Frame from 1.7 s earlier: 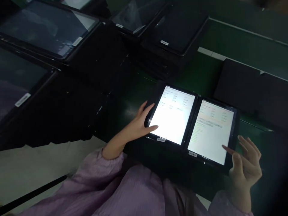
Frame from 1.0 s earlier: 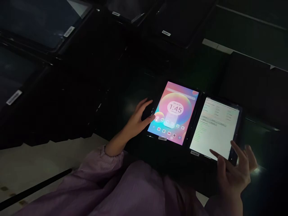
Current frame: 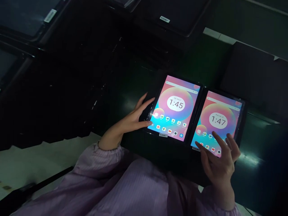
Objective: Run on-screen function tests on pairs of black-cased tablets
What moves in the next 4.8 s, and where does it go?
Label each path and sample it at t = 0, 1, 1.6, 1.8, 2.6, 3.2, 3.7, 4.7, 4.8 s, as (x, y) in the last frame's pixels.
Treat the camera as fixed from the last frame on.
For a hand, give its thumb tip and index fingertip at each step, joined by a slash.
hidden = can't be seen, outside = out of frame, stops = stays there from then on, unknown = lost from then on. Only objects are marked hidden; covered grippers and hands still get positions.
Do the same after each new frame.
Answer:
left hand: (154, 122)/(154, 98) (155, 123)/(154, 98) (139, 94)/(144, 91) (137, 90)/(142, 89) (134, 89)/(142, 91) (135, 90)/(142, 93) (136, 90)/(142, 93) (158, 95)/(159, 91) (158, 92)/(160, 88)
right hand: (203, 148)/(198, 146) (217, 145)/(213, 145) (236, 126)/(232, 124) (231, 126)/(227, 123) (233, 129)/(226, 127) (214, 129)/(207, 127) (238, 128)/(232, 124) (205, 118)/(198, 114) (197, 116)/(192, 112)

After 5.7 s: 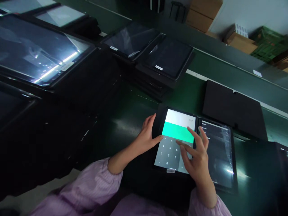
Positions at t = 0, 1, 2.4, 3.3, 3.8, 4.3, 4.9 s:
left hand: (163, 135)/(156, 114) (161, 129)/(156, 114) (158, 118)/(156, 109) (156, 119)/(156, 111) stops
right hand: (183, 145)/(176, 142) (192, 139)/(187, 137) (224, 151)/(213, 140) (229, 151)/(218, 143) (230, 152)/(222, 142) (232, 153)/(225, 143) (228, 153)/(219, 145)

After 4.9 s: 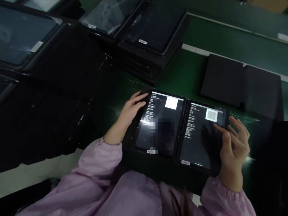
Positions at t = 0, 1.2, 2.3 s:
right hand: (224, 133)/(215, 126) (196, 135)/(190, 133) (214, 127)/(211, 117)

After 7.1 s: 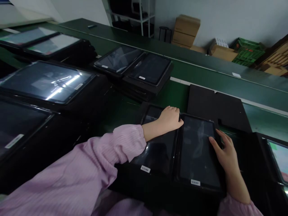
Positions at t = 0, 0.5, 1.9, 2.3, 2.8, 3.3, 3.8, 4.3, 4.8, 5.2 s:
left hand: (181, 119)/(177, 113) (181, 117)/(179, 112) (142, 132)/(141, 118) (143, 116)/(144, 112) (139, 142)/(137, 124) (149, 150)/(135, 123) (144, 146)/(133, 123) (137, 141)/(129, 122) (136, 140)/(130, 122) (138, 136)/(132, 122)
right hand: (210, 136)/(214, 129) (210, 135)/(214, 129) (218, 146)/(216, 140) (220, 162)/(214, 158) (217, 157)/(216, 148) (224, 183)/(216, 177) (216, 186)/(206, 182) (213, 178)/(205, 173) (213, 187)/(204, 185) (210, 185)/(202, 183)

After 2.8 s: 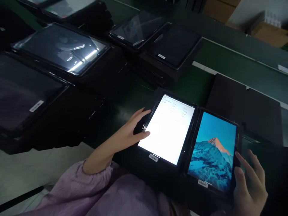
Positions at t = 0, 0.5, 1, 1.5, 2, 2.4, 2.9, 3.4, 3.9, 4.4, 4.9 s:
left hand: (150, 129)/(149, 110) (158, 139)/(147, 108) (155, 135)/(145, 108) (148, 128)/(141, 106) (148, 127)/(142, 107) (149, 123)/(144, 106) (145, 113)/(144, 104) (139, 106)/(142, 103) (139, 107)/(142, 103) (139, 108)/(142, 103) (140, 109)/(143, 104)
right hand: (234, 165)/(234, 155) (238, 195)/(229, 185) (227, 195)/(217, 188) (224, 185)/(216, 178) (223, 195)/(213, 190) (219, 191)/(210, 186) (222, 183)/(214, 178) (216, 179)/(208, 177) (225, 180)/(217, 175) (222, 180)/(213, 178) (222, 177)/(216, 172)

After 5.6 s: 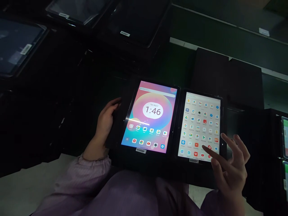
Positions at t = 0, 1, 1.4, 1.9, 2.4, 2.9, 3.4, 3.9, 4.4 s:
left hand: (118, 105)/(121, 99) (119, 105)/(122, 99) (119, 106)/(122, 100) (119, 106)/(122, 99) (120, 107)/(123, 99) (121, 106)/(123, 99) (119, 105)/(123, 100) (130, 136)/(125, 105) (129, 136)/(126, 105)
right hand: (211, 155)/(203, 150) (209, 163)/(200, 162) (211, 155)/(202, 152) (207, 151)/(202, 146) (213, 148)/(206, 143) (219, 151)/(213, 142) (214, 151)/(215, 140) (207, 149)/(206, 140) (202, 144)/(202, 136)

